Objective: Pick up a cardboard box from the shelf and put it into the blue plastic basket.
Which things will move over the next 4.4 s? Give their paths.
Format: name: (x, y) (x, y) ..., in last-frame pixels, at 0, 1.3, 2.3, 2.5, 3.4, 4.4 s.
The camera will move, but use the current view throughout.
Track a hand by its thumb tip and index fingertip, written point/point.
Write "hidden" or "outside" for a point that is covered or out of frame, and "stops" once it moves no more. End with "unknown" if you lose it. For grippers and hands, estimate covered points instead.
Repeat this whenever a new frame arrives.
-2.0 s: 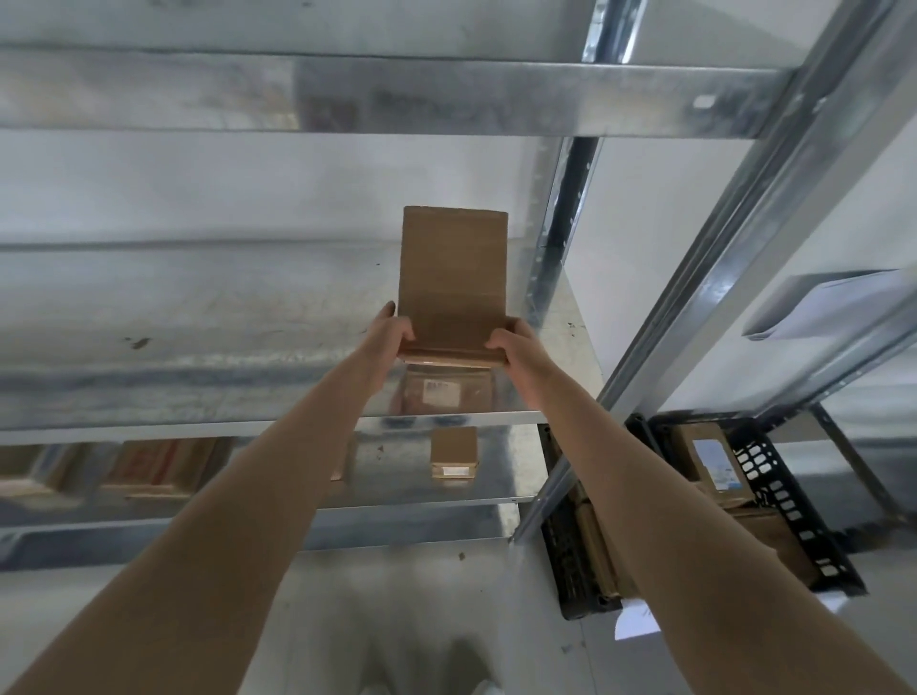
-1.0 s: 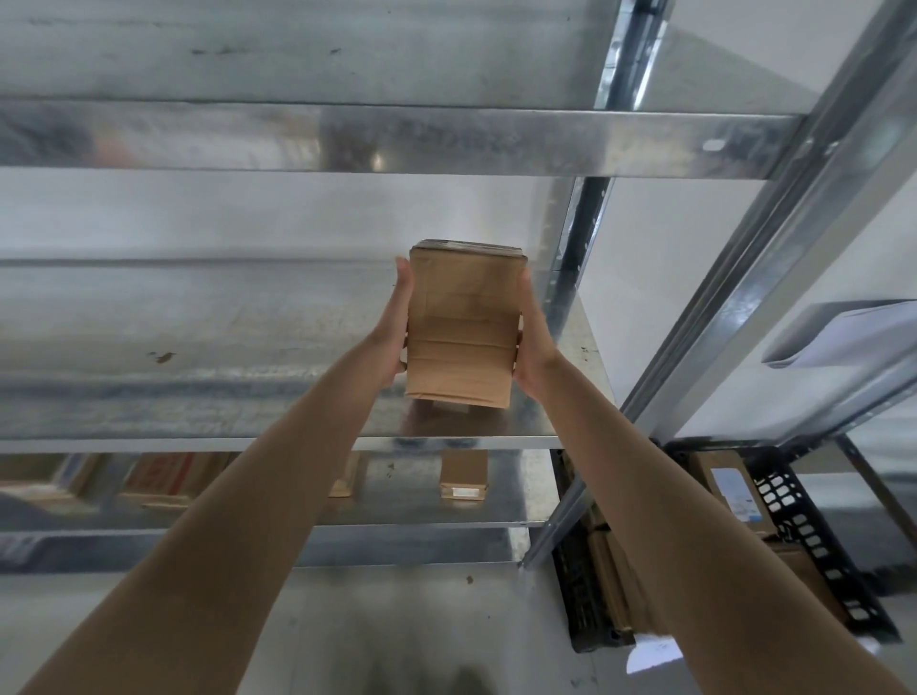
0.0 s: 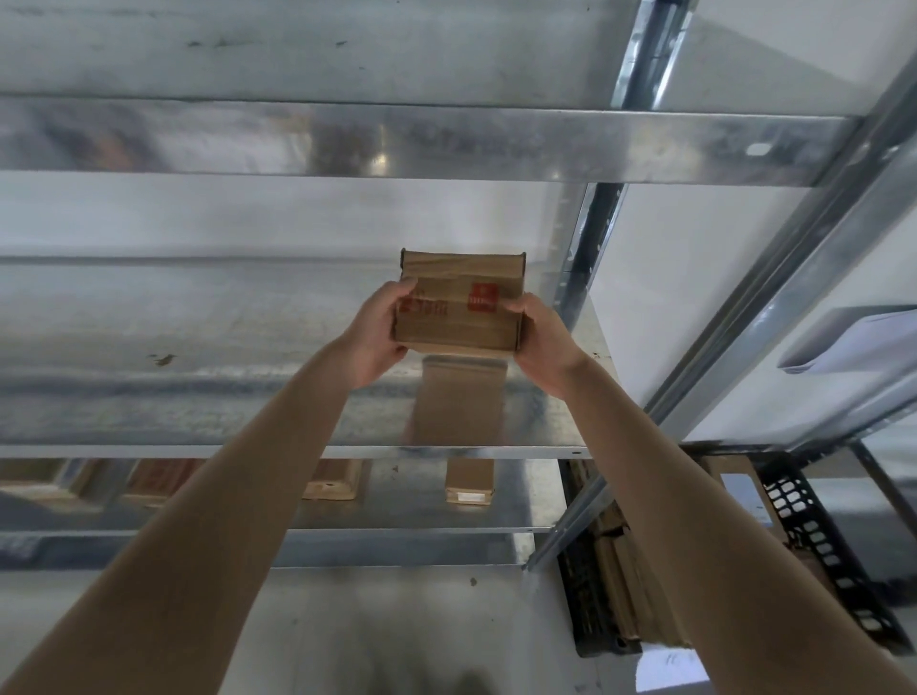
brown cardboard box with red print: (460, 302) (365, 296) outside outside outside outside
left hand: (417, 285)/(440, 308) (364, 308)/(344, 291) outside outside outside outside
right hand: (495, 300)/(482, 295) (380, 309)/(394, 285) outside outside outside outside

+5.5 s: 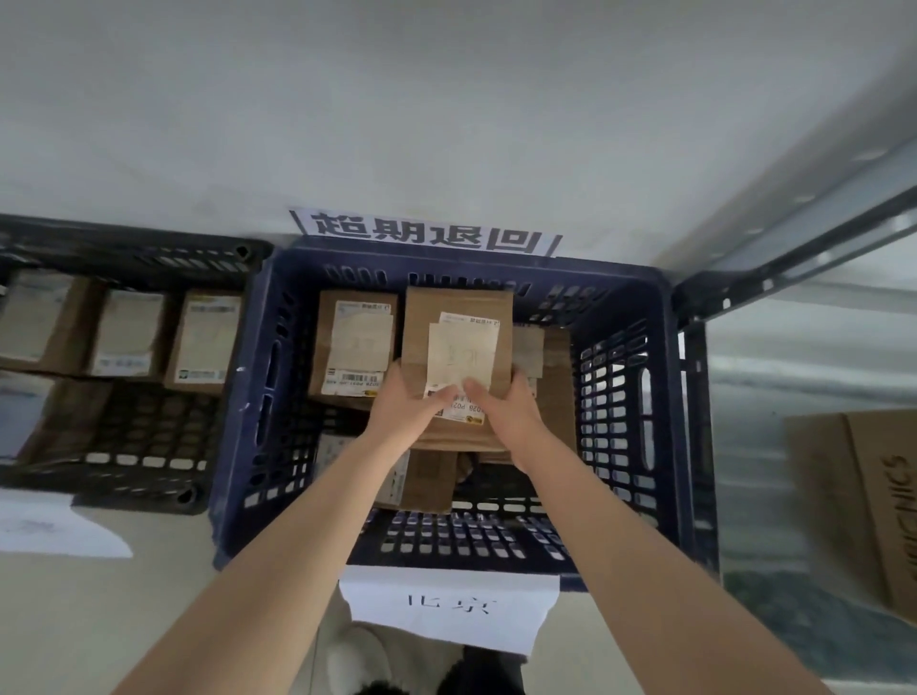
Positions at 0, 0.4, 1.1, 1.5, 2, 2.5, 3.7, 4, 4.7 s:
left hand: (456, 386)/(416, 356) (444, 384)/(403, 355) (454, 379)/(406, 361) (452, 382)/(382, 343) (409, 392)/(365, 340) outside/(429, 601) unknown
right hand: (465, 377)/(503, 362) (451, 378)/(473, 363) (457, 375)/(478, 365) (461, 376)/(509, 368) (488, 386)/(544, 355) outside unknown

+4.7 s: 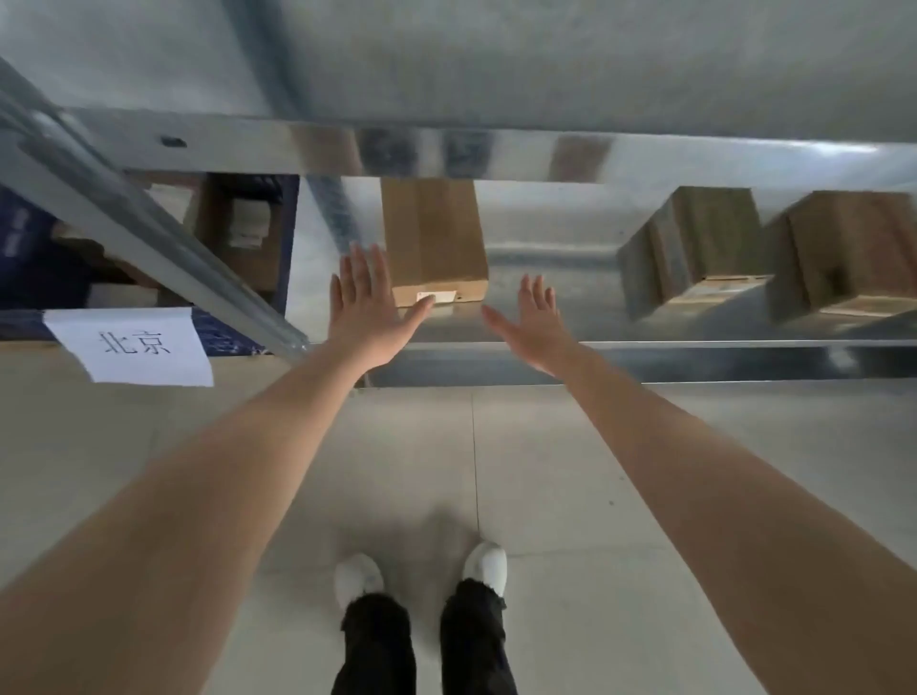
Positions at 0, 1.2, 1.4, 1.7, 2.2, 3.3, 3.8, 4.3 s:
taped brown cardboard box: (434, 239) (431, 223) (433, 231) (432, 234) (439, 239) (436, 229) (404, 315) (307, 443)
left hand: (431, 293)/(370, 243) (400, 304)/(382, 242) (415, 282)/(393, 250) (393, 214)/(383, 217) (382, 182)/(385, 189) (421, 236)/(398, 221) (379, 336)/(345, 308) (233, 490)/(215, 454)
right hand: (479, 306)/(528, 273) (468, 303)/(484, 248) (455, 291)/(472, 249) (460, 225)/(489, 222) (482, 196)/(486, 223) (463, 231)/(464, 228) (404, 327)/(429, 299) (265, 473)/(291, 438)

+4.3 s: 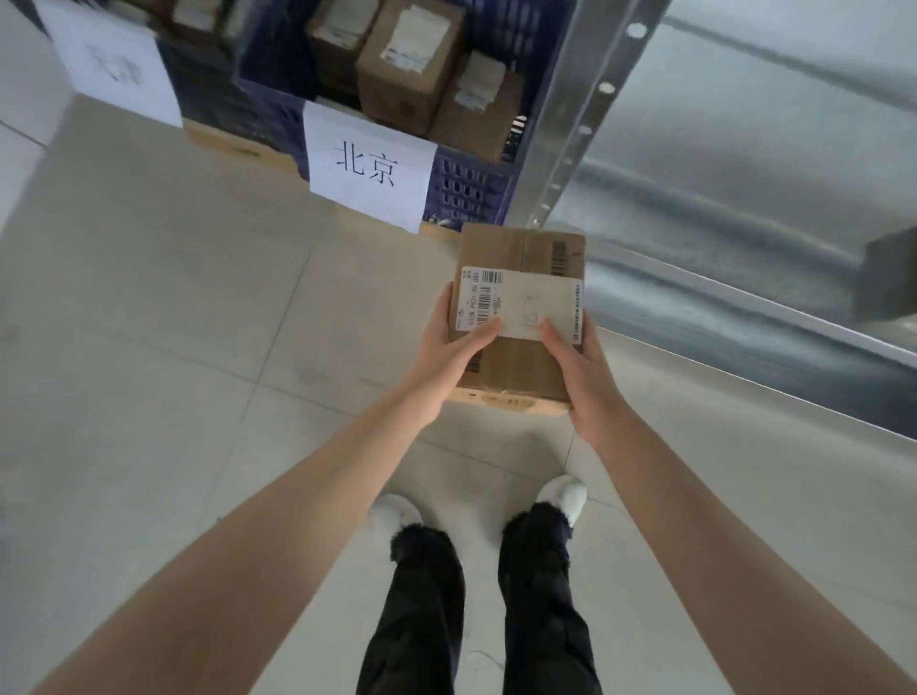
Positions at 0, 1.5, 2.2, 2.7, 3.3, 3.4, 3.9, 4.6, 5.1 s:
taped brown cardboard box: (517, 315) (476, 32) (506, 50) (502, 49) (498, 62) (494, 64) (500, 64) (496, 79) (495, 73)
left hand: (505, 324)/(479, 287) (460, 31)/(443, 6) (497, 52)/(473, 34) (499, 29)/(479, 41) (488, 59)/(466, 49) (486, 60)/(463, 53) (485, 65)/(466, 41) (487, 86)/(462, 52) (487, 83)/(459, 47)
right hand: (535, 320)/(547, 299) (484, 39)/(502, 49) (511, 44)/(537, 55) (509, 56)/(537, 59) (504, 66)/(533, 64) (500, 66)/(529, 67) (501, 69)/(530, 71) (500, 86)/(530, 87) (500, 78)/(539, 76)

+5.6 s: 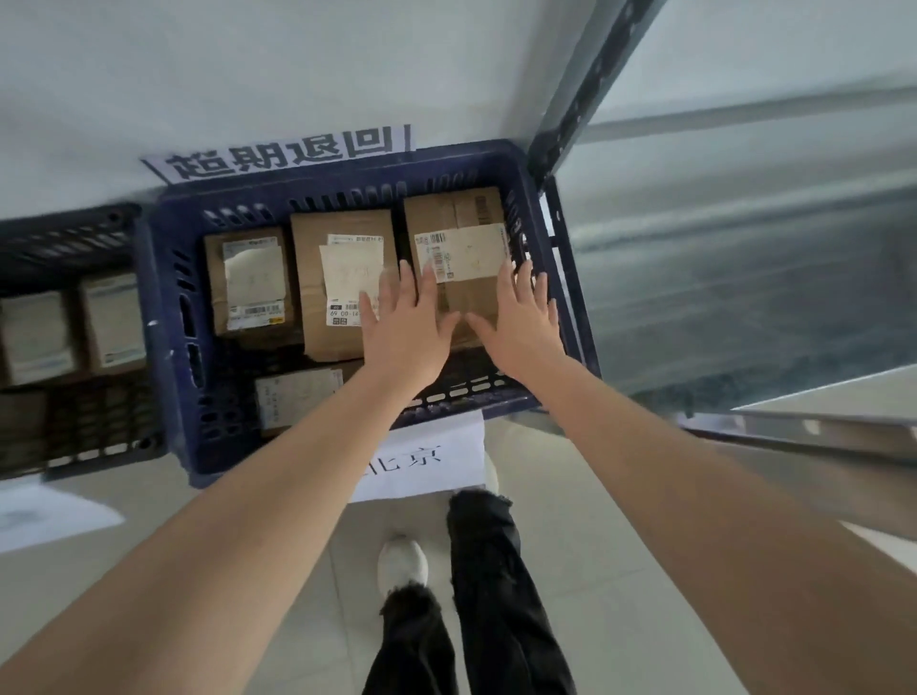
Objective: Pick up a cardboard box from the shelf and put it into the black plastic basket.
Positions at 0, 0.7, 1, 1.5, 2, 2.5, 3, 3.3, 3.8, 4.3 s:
left hand: (457, 305)/(428, 256) (512, 542)/(492, 468) (608, 627)/(612, 550) outside unknown
right hand: (469, 312)/(510, 256) (537, 547)/(573, 470) (654, 654)/(708, 589) outside unknown

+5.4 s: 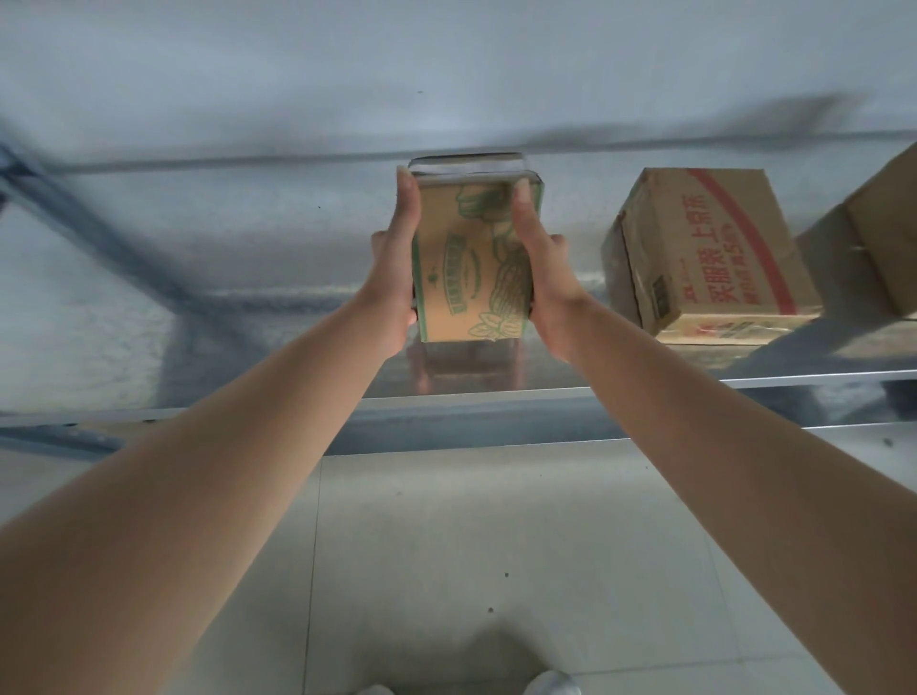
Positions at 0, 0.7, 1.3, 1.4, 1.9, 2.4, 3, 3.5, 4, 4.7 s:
small green-printed cardboard box: (471, 251) (477, 233) (480, 213) (475, 220) (447, 248) (0, 550) hidden hidden hidden outside
left hand: (414, 167)/(430, 219) (450, 229)/(455, 238) (447, 260)/(434, 236) (452, 261)/(433, 241) (456, 248)/(421, 230) outside unknown
right hand: (505, 183)/(507, 236) (507, 236)/(492, 238) (506, 261)/(504, 249) (500, 262)/(498, 256) (449, 266)/(482, 234) outside/(24, 503) unknown

